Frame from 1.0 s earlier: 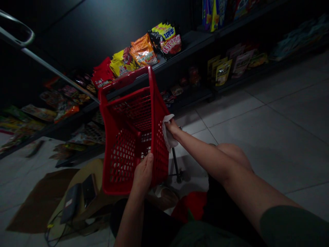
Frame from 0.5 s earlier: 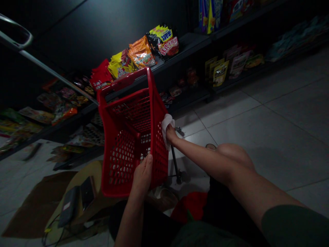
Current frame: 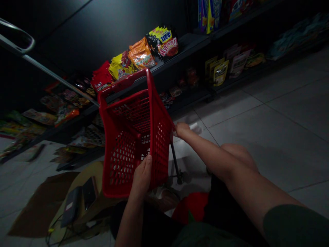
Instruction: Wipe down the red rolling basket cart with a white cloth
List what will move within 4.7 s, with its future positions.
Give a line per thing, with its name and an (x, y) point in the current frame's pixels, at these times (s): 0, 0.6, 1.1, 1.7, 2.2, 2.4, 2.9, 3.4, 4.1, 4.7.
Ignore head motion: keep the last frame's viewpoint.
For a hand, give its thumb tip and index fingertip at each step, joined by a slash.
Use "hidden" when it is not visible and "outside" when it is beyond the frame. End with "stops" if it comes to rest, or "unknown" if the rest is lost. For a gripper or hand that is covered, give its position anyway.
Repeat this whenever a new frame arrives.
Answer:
red rolling basket cart: (136, 135) (135, 134) (134, 130) (131, 129) (138, 123) (139, 120) (140, 120) (140, 119) (140, 121) (145, 125)
white cloth: (192, 128) (163, 123) (163, 134) (160, 132) (159, 157) (162, 154) (169, 157) (169, 160) (171, 129) (170, 125)
left hand: (149, 157)/(152, 154) (149, 156)/(153, 154) (147, 149)/(151, 148) (148, 144)/(153, 144) (152, 140)/(157, 141) (152, 138)/(157, 138) (149, 139)/(153, 136) (151, 127)/(150, 122) (153, 135)/(154, 129) (152, 143)/(154, 137)
right hand: (172, 131)/(173, 126) (163, 123)/(162, 116) (162, 132)/(161, 125) (160, 128)/(157, 122) (160, 157)/(155, 151) (165, 160)/(159, 157) (167, 163)/(163, 164) (165, 171)/(164, 170) (170, 121)/(171, 117) (170, 120)/(170, 114)

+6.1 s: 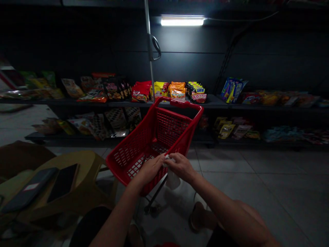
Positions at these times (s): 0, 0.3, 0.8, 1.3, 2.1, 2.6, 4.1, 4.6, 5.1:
red rolling basket cart: (155, 144) (153, 149) (153, 167) (157, 159) (165, 143) (167, 140) (168, 145) (173, 147) (176, 145)
white cloth: (171, 173) (186, 151) (189, 164) (184, 174) (185, 158) (179, 159) (179, 183) (176, 179) (173, 175)
left hand: (164, 157)/(169, 155) (169, 161)/(174, 158) (180, 183)/(179, 171) (177, 185)/(179, 169) (152, 156)/(156, 154) (159, 149)/(161, 147) (160, 158)/(161, 153) (163, 159)/(164, 155) (163, 156)/(166, 152)
right hand: (168, 167)/(163, 164) (188, 144)/(188, 137) (189, 168)/(189, 158) (186, 172)/(186, 160) (188, 165)/(184, 157) (185, 165)/(180, 159) (187, 179)/(188, 178) unknown

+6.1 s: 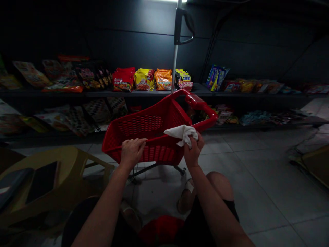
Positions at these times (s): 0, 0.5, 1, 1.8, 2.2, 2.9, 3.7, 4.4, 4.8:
red rolling basket cart: (155, 132) (155, 131) (155, 130) (149, 130) (142, 131) stops
white cloth: (182, 134) (188, 130) (190, 132) (192, 122) (167, 130) (167, 139) (160, 155) (159, 173) (162, 166)
left hand: (145, 143)/(147, 140) (145, 142)/(146, 139) (145, 141)/(147, 138) (141, 141)/(142, 139) (153, 131)/(153, 136) (154, 135)/(152, 141) stops
right hand: (187, 144)/(187, 137) (188, 137)/(198, 131) (186, 134)/(197, 127) (199, 118)/(195, 112) (177, 130)/(172, 122) (172, 144)/(170, 136) (162, 166)/(158, 156) (168, 172)/(167, 170) (171, 161)/(170, 160)

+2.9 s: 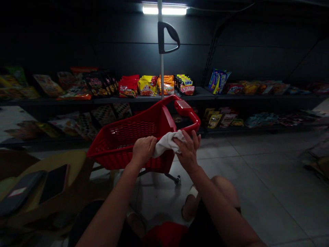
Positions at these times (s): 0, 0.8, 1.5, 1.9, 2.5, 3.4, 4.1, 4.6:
red rolling basket cart: (143, 138) (142, 136) (144, 136) (144, 137) (144, 138) (144, 142) (144, 145) (143, 145)
white cloth: (168, 143) (163, 158) (162, 177) (165, 170) (169, 171) (174, 165) (182, 157) (203, 131)
left hand: (156, 139)/(154, 145) (155, 139)/(154, 144) (156, 139)/(154, 145) (156, 140)/(154, 145) (156, 141)/(154, 147) (153, 146)/(151, 152) (152, 148)/(151, 154) (152, 149)/(151, 155)
right hand: (174, 147)/(171, 140) (164, 170)/(161, 159) (171, 176)/(170, 174) (173, 164)/(173, 164) (176, 158)/(174, 159) (173, 159)/(172, 160) (192, 149)/(187, 147) (198, 134)/(196, 129)

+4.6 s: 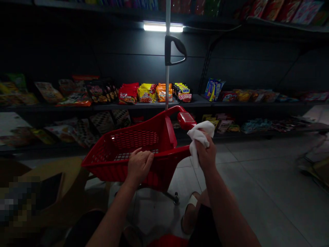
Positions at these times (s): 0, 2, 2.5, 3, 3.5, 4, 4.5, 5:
red rolling basket cart: (143, 151) (142, 156) (148, 153) (149, 145) (151, 143) (149, 142) (146, 142) (146, 142)
white cloth: (200, 137) (163, 139) (168, 142) (208, 137) (189, 142) (178, 159) (184, 129) (178, 125)
left hand: (151, 155)/(150, 161) (134, 166)/(135, 174) (135, 158)/(138, 166) (163, 158)/(168, 151) (181, 162)/(180, 161) (173, 162)/(173, 160) (150, 160)/(155, 165) (138, 159)/(144, 166)
right hand: (196, 140)/(194, 135) (168, 135)/(169, 129) (169, 136)/(172, 132) (201, 132)/(198, 132) (191, 148)/(185, 142) (182, 169)/(179, 154) (189, 142)/(186, 130) (177, 123)/(175, 126)

